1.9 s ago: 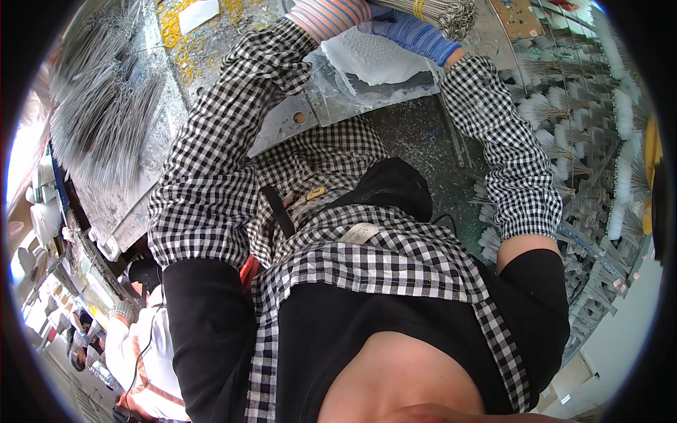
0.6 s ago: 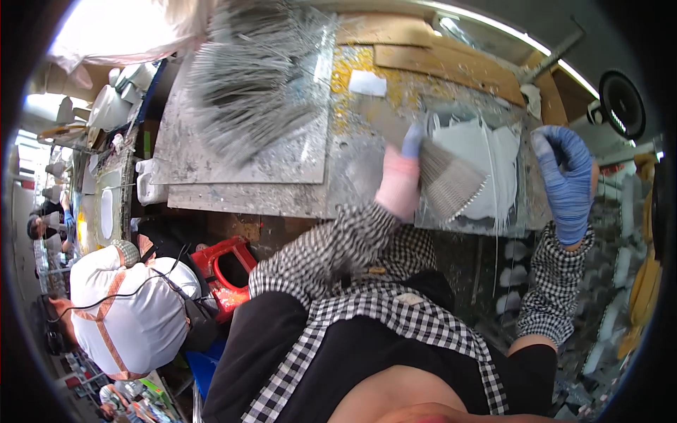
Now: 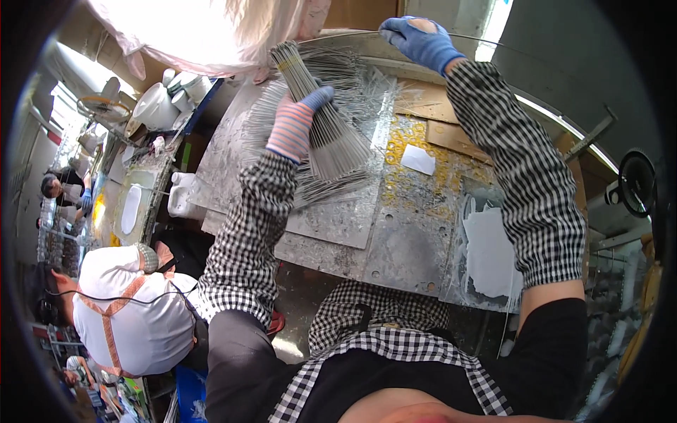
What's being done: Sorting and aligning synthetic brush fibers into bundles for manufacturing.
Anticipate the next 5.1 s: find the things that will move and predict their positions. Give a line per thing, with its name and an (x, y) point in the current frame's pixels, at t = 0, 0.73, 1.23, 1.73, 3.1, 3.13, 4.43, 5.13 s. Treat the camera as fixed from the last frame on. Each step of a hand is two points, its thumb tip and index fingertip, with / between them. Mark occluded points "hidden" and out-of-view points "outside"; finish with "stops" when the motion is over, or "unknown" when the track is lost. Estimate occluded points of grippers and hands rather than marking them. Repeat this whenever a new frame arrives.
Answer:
banded bundle of gray fibers: (315, 111) (391, 99) (564, 96) (527, 101) (527, 101) (527, 101) hidden hidden
loose bundle of gray fibers: hidden hidden hidden (309, 186) (298, 216) (300, 218) (404, 197) (362, 273)
left hand: (329, 90)/(322, 86) (425, 77)/(407, 61) (342, 208)/(347, 162) (301, 197)/(298, 164) (290, 227)/(298, 197) (290, 231)/(298, 200) (414, 236)/(420, 199) (366, 258)/(368, 247)
right hand: (385, 36)/(386, 28) (391, 33)/(409, 5) (568, 49)/(578, 45) (345, 146)/(339, 137) (300, 179)/(296, 172) (302, 174)/(297, 168) (393, 220)/(401, 172) (445, 221)/(442, 211)

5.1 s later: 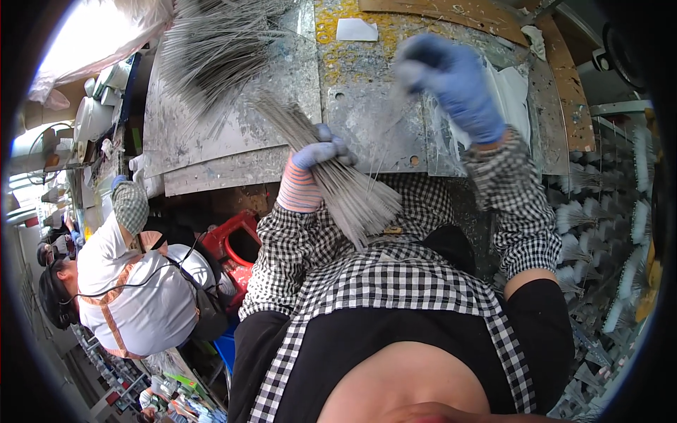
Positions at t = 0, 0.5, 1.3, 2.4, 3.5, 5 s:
loose bundle of gray fibers: (328, 169) (299, 172) (298, 146) (334, 132) (371, 176) (368, 167)
left hand: (327, 149)/(327, 136) (279, 158)/(274, 137) (309, 146)/(296, 125) (371, 87)/(347, 63) (362, 143)/(369, 129) (366, 232)/(364, 231)
right hand: (408, 68)/(401, 59) (397, 155)/(388, 139) (402, 101)/(399, 93) (311, 142)/(275, 79) (370, 177)/(376, 128) (387, 212)/(385, 210)

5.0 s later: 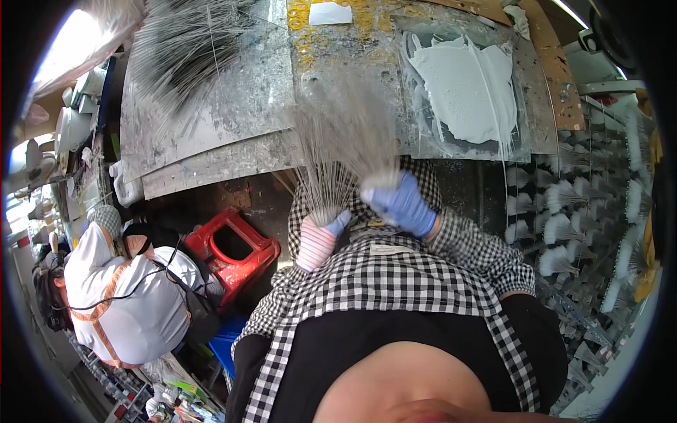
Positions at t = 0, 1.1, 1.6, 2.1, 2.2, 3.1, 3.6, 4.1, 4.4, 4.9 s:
loose bundle of gray fibers: (347, 153) (357, 156) (348, 161) (366, 160) (370, 157) (351, 114) (354, 83) (383, 119) (356, 141) (359, 149)
left hand: (349, 222)/(347, 221) (382, 226)/(379, 196) (374, 240)/(365, 199) (403, 222)/(407, 76) (415, 212)/(412, 71) (376, 85)/(370, 45) (363, 145)/(339, 77) (364, 187)/(359, 121) (369, 197)/(371, 185) (376, 193)/(379, 180)
right hand: (369, 198)/(367, 197) (358, 217)/(353, 193) (371, 226)/(364, 187) (366, 203)/(342, 156) (366, 199)/(341, 148) (252, 133)/(202, 56) (336, 132)/(347, 89) (356, 178)/(342, 134) (355, 214)/(357, 181) (372, 203)/(358, 192)

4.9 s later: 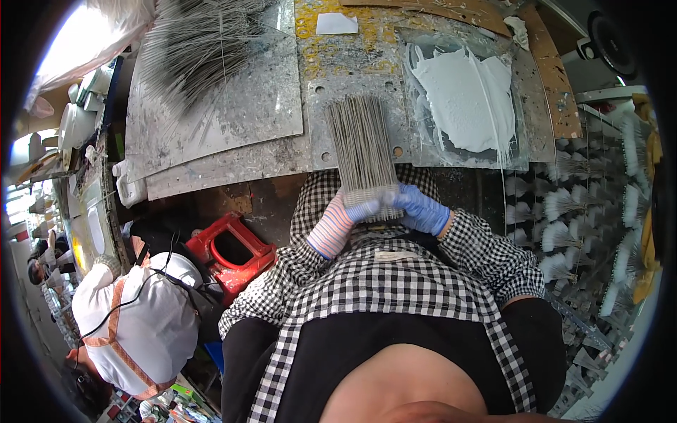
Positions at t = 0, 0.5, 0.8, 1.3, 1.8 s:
loose bundle of gray fibers: (363, 157) (359, 183) (363, 197) (355, 81) (367, 67)
left hand: (379, 200)/(381, 186) (377, 240)/(371, 182) (383, 186)/(373, 138) (393, 72)/(377, 48) (407, 73)/(396, 37)
right hand: (375, 209)/(361, 198) (374, 248)/(364, 205) (375, 247)/(365, 202) (333, 131)/(354, 95) (331, 109)/(339, 71)

